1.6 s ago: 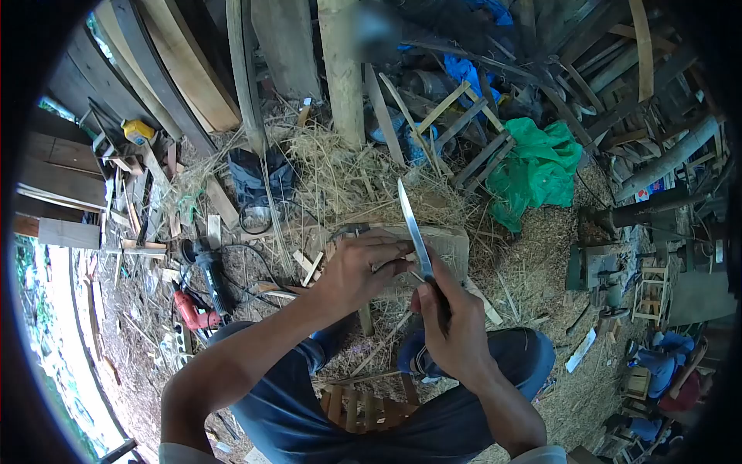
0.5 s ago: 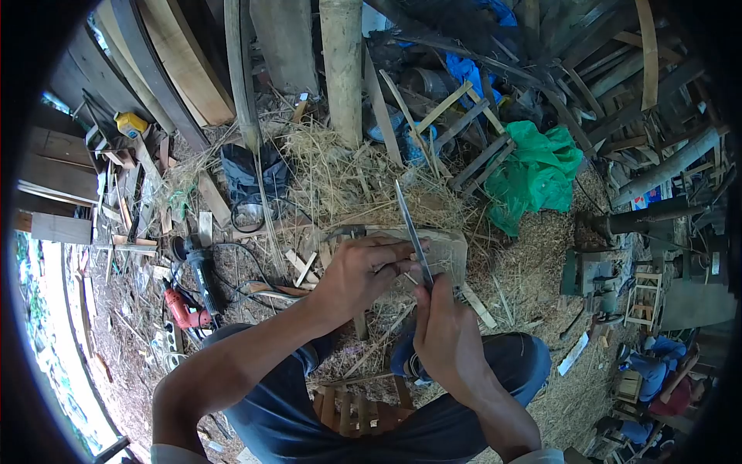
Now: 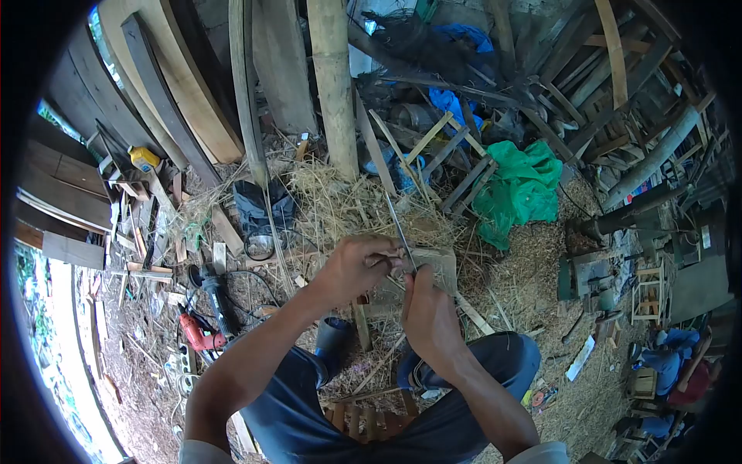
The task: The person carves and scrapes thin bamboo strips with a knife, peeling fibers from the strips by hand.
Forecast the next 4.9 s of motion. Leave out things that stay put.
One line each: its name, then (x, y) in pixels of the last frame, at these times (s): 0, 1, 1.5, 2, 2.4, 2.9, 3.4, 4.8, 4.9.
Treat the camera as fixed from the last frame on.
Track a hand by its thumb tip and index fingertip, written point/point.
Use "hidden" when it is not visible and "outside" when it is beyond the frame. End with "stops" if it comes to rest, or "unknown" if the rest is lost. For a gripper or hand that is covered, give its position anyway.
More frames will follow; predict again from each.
knife with dark handle: (406, 247) (451, 297) (439, 288) (471, 288) (453, 277) (437, 259) (419, 255) (406, 257) (404, 257)
thin bamboo strip: (400, 258) (446, 284) (432, 276) (391, 236) (407, 280) (407, 270) (405, 263) (405, 272) (405, 271)
left hand: (392, 265)/(396, 252) (475, 271)/(463, 209) (473, 243)/(455, 218) (325, 128)/(311, 115) (369, 270)/(383, 246) (402, 282)/(404, 262) (402, 267)/(403, 249) (396, 274)/(405, 260) (394, 274)/(403, 261)
right hand: (409, 281)/(420, 283) (435, 320)/(423, 306) (426, 327)/(417, 316) (432, 328)/(445, 286) (429, 307)/(440, 287) (429, 290)/(431, 281) (422, 292)/(428, 293) (415, 294)/(425, 291) (416, 294)/(425, 291)

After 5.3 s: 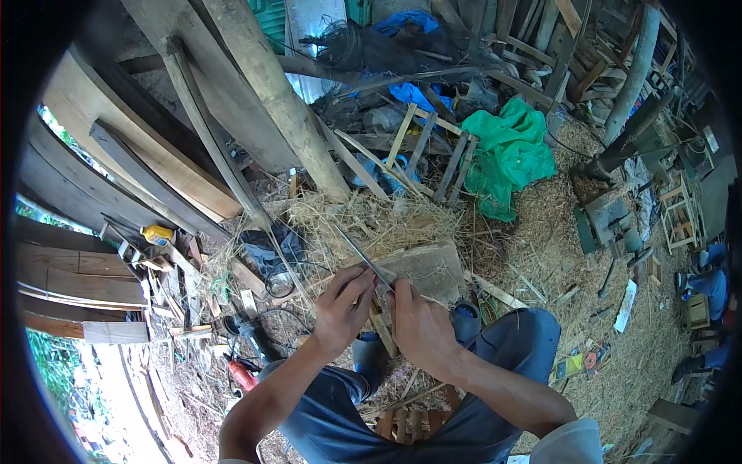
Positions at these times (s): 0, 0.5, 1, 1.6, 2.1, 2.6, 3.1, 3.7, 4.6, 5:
knife with dark handle: (373, 267) (372, 270) (394, 282) (388, 286) (383, 289) (385, 282) (380, 275) (392, 277) (405, 279) (353, 283)
thin bamboo strip: (377, 282) (374, 279) hidden hidden hidden hidden (376, 267) (374, 295) (336, 292) (327, 306)
thin bamboo strip offcut: hidden hidden hidden hidden hidden hidden hidden hidden (361, 262) (348, 276)
left hand: (370, 285)/(371, 273) (332, 250)/(337, 232) (427, 220)/(412, 159) (455, 207)/(425, 102) (401, 193)/(398, 161) (388, 212)/(388, 190) (374, 215)/(372, 198) (377, 270)/(374, 256) (308, 248)/(307, 238) (281, 264)/(283, 252)
right hand: (393, 300)/(403, 298) (392, 297)/(403, 295) (396, 297)/(405, 294) (397, 301)/(404, 288) (402, 305)/(412, 296) (409, 298)/(409, 280) (404, 297)/(404, 276) (408, 293)/(404, 272) (413, 303)/(421, 293) (354, 325)/(361, 285)

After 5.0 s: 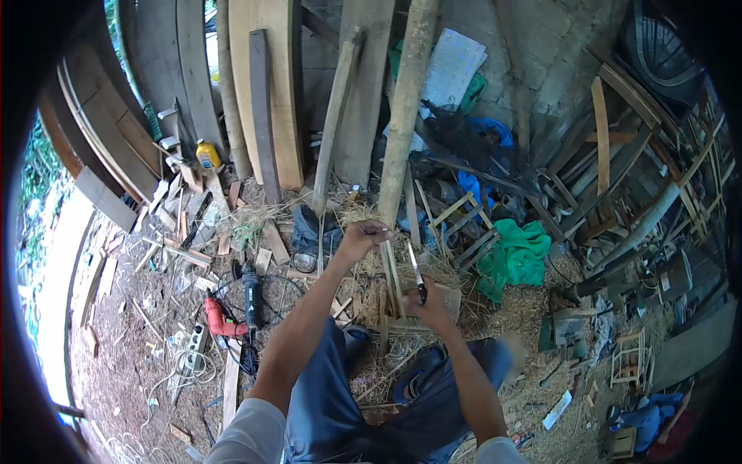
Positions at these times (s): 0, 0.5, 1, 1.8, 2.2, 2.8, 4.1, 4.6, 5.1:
knife with dark handle: (416, 271) (426, 271) (417, 261) (434, 300) (446, 284) (455, 272) (392, 327) (394, 346) (368, 362)
thin bamboo strip: (394, 276) (411, 276) (399, 281) (406, 319) (430, 289) (440, 277) (418, 290) (394, 311) (389, 330)
thin bamboo strip offcut: (387, 276) (367, 292) (368, 327) (371, 378) stops
left hand: (389, 234)/(388, 229) (381, 261)/(378, 258) (403, 304)/(396, 304) (401, 336)/(407, 321) (429, 294)/(429, 285) (433, 287)/(436, 275) (402, 330)/(408, 338) (375, 354)/(390, 357) (374, 371)/(381, 378)
right hand: (404, 297)/(418, 276) (409, 291)/(414, 289) (397, 290)/(399, 287) (421, 300)/(417, 307) (445, 301)/(439, 303) (445, 288)/(445, 282) (420, 306)/(425, 310) (406, 339)/(416, 346) (400, 344)/(404, 344)

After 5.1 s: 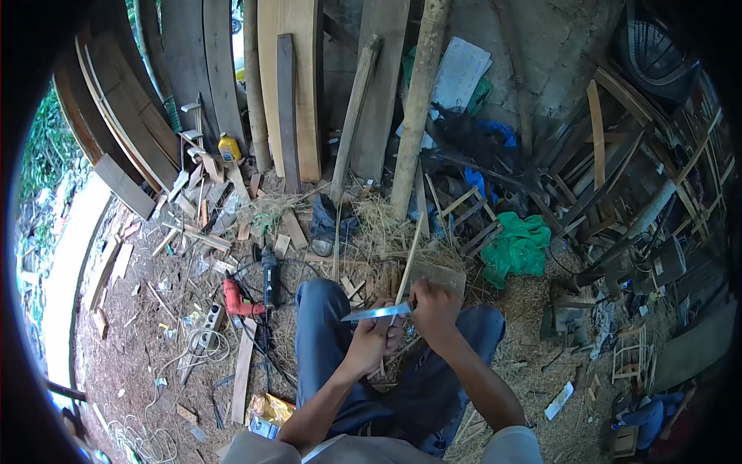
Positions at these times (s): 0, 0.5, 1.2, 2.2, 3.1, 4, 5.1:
knife with dark handle: (386, 311) (434, 290) (452, 258) (404, 304) (367, 335) (389, 321) (445, 280)
thin bamboo strip: (407, 273) (381, 292) (383, 310) (378, 343) (383, 309) (388, 311) (380, 314)
left hand: (393, 309)/(400, 316) (365, 317)/(377, 327) (373, 344)/(382, 347) (374, 348)/(382, 354) (368, 344)/(374, 348) (374, 340)/(383, 348) (369, 344)/(378, 350)
right hand: (414, 295)/(418, 295) (427, 286)/(437, 295) (455, 268)/(459, 274) (413, 314)/(413, 309) (392, 332)/(392, 330) (397, 328)/(404, 329) (450, 286)/(453, 288)

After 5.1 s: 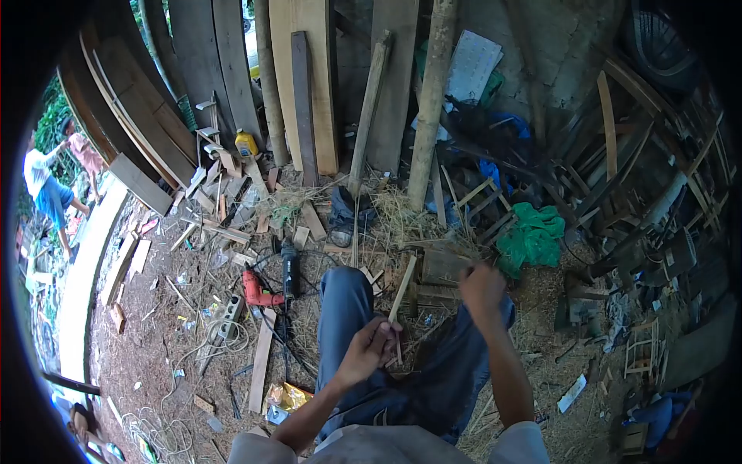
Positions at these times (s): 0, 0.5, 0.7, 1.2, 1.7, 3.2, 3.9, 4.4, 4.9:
knife with dark handle: (461, 264) (464, 250) (453, 278) (459, 281) (487, 267) (537, 265) (473, 250) (462, 234) (467, 245)
thin bamboo strip: (400, 296) (421, 316) (399, 296) (370, 284) (393, 283) (358, 271) (376, 261) (412, 281) (418, 271)
left hand: (390, 324)/(398, 330) (410, 346)/(418, 350) (399, 313)/(409, 312) (379, 291)/(384, 283) (325, 289)/(329, 286) (359, 270)/(365, 276) (375, 277)/(383, 267) (403, 297)/(416, 288) (401, 305)/(412, 299)
right hand: (467, 271)/(470, 273) (474, 268)/(477, 273) (445, 280)/(452, 285) (434, 305)/(433, 301) (466, 278)/(462, 274) (497, 277)/(490, 276) (457, 272)/(450, 273) (430, 262)/(430, 252) (439, 267)/(431, 269)

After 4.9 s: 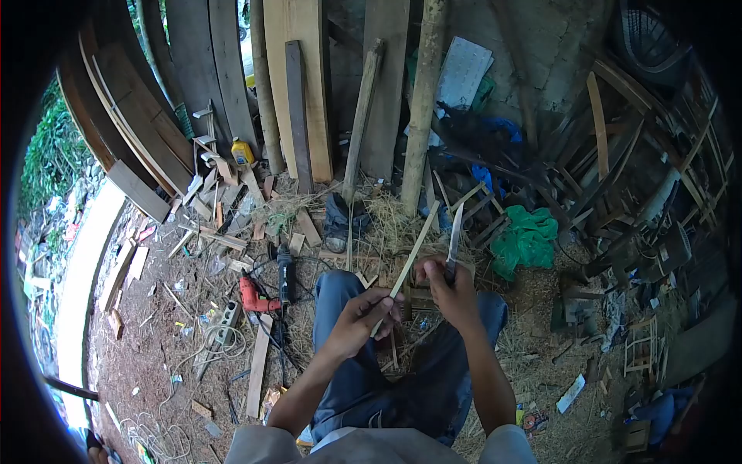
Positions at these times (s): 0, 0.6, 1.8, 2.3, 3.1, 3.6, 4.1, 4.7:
knife with dark handle: (453, 244) (424, 272) (436, 262) (407, 284) (430, 252) (444, 245) (468, 240) (484, 252)
thin bamboo strip: (406, 269) (369, 267) (413, 287) (409, 273) (393, 278) (411, 286) (432, 247) (446, 212)
left hand: (390, 302)/(401, 297) (388, 314)/(386, 297) (404, 315)/(410, 302) (398, 299)/(408, 291) (390, 288)/(401, 283) (408, 291)/(414, 287) (430, 237)/(434, 239) (442, 213)/(444, 210)
right hand: (427, 265)/(420, 267) (418, 291)/(420, 285) (442, 263)/(446, 271) (426, 282)/(429, 285) (426, 275)/(440, 285) (441, 246)/(444, 242) (454, 259)/(453, 265) (476, 259)/(475, 265)

